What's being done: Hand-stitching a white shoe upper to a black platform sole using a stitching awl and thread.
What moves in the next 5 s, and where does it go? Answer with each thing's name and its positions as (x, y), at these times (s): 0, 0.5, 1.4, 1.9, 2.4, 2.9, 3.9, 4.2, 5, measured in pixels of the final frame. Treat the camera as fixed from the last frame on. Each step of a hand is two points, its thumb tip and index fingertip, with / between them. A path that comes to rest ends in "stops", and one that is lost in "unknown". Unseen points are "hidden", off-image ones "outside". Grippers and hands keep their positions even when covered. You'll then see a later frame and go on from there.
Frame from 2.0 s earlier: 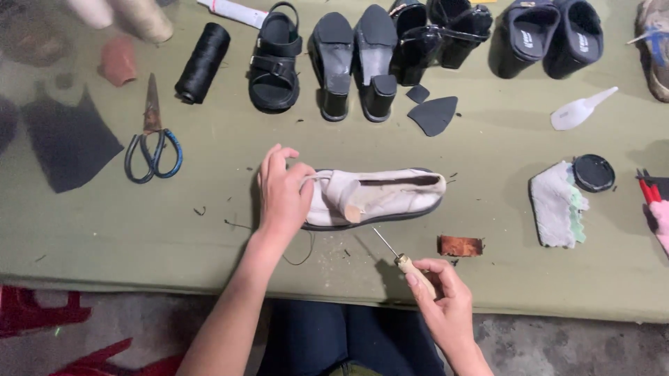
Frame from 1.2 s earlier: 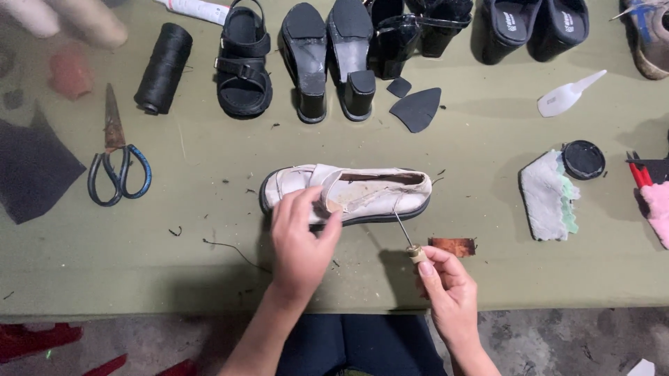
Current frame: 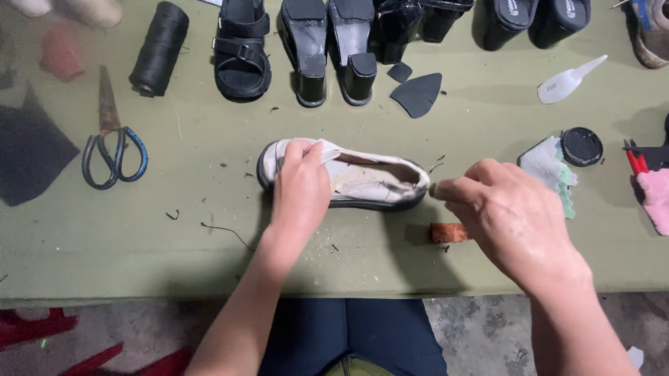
stitching awl with wooden handle: (435, 190) (412, 233) (490, 212) (478, 198) stops
reddish-brown wax block: (450, 232) (450, 232) (450, 232) (450, 232) (450, 232) (448, 231) (646, 153) (598, 139) (579, 141)
left hand: (315, 166)/(320, 146) (314, 147)/(325, 160) (376, 234)/(369, 203) (369, 250)/(361, 246) (368, 249)/(354, 254) (371, 246)/(352, 258) (372, 245)/(359, 250) stops
right hand: (456, 197)/(441, 196) (419, 245)/(411, 227) (500, 225)/(503, 206) (487, 208)/(490, 201) (486, 212)/(498, 201) (457, 242)/(462, 223) (653, 159)/(659, 164) (623, 143)/(618, 140) (594, 147)/(590, 144)

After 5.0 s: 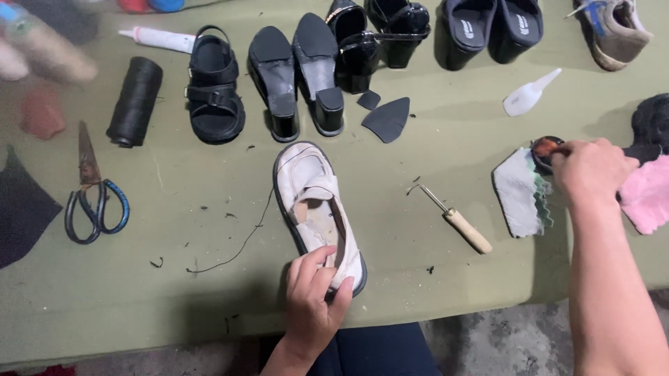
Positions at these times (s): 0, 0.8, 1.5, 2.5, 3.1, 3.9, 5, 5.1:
white shoe with black platform sole: (319, 217) (312, 222) (310, 223) (296, 240) (290, 244) (295, 241) stops
reddish-brown wax block: (548, 149) (561, 141) (441, 200) (359, 214) (283, 179) (313, 278) (327, 313) (330, 295)
left hand: (348, 276)/(335, 283) (344, 279)/(331, 284) (348, 207)/(322, 174) (271, 225)/(267, 199) (275, 222)/(267, 195) stops
right hand: (560, 156)/(557, 153) (572, 149)/(575, 142) (450, 214)/(450, 203) (370, 225)/(369, 216) (293, 183)/(280, 185) (324, 284)/(307, 285) (343, 328)/(322, 319) (342, 313)/(327, 290)

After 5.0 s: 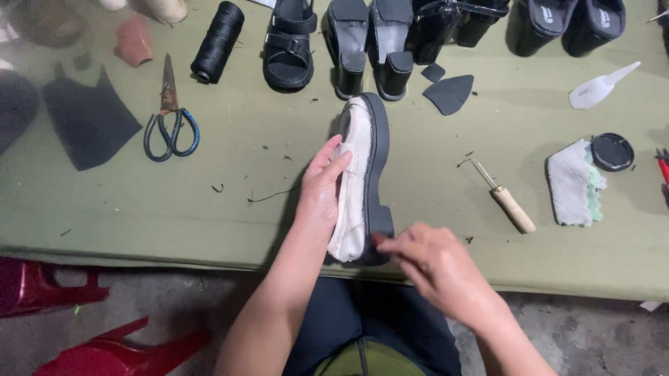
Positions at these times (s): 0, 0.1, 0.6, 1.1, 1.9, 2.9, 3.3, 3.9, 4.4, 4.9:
white shoe with black platform sole: (361, 181) (361, 180) (363, 179) (361, 179) (343, 182) (352, 189) (353, 186) (362, 176) (374, 165) (386, 140)
reddish-brown wax block: (380, 242) (387, 226) (389, 150) (379, 196) (451, 192) (365, 271) (377, 268) (405, 238) (425, 241) (448, 195)
left hand: (349, 154)/(339, 136) (348, 154)/(340, 136) (351, 156)/(337, 137) (349, 156)/(336, 139) (365, 157)/(330, 155) (346, 201)/(376, 184) (350, 221)/(385, 201) (349, 184)/(358, 184) (370, 162)/(380, 163) (386, 132)/(396, 128)
right hand: (398, 254)/(379, 242) (401, 238)/(389, 218) (403, 160)/(394, 148) (394, 198)/(383, 197) (468, 203)/(464, 192) (378, 266)/(373, 267) (389, 261)/(384, 264) (416, 231)/(413, 234) (436, 237)/(429, 235) (462, 195)/(461, 190)

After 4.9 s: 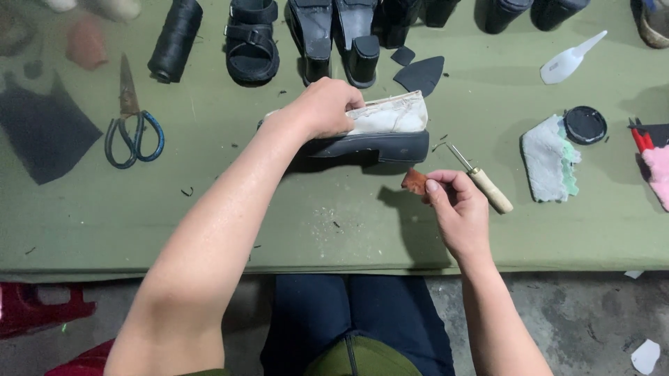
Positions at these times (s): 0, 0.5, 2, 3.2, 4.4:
white shoe with black platform sole: (350, 131) (341, 130) (344, 152) (333, 164) (335, 181)
reddish-brown wax block: (416, 183) (362, 138) (346, 188) (373, 141) (377, 170)
left hand: (349, 123)/(359, 117) (351, 120)/(361, 113) (342, 150)/(352, 151) (327, 141)/(327, 126) (298, 176)/(301, 161)
right hand: (430, 182)/(429, 177) (369, 156)/(368, 139) (357, 200)/(347, 192) (374, 132)/(396, 130) (376, 187)/(372, 178)

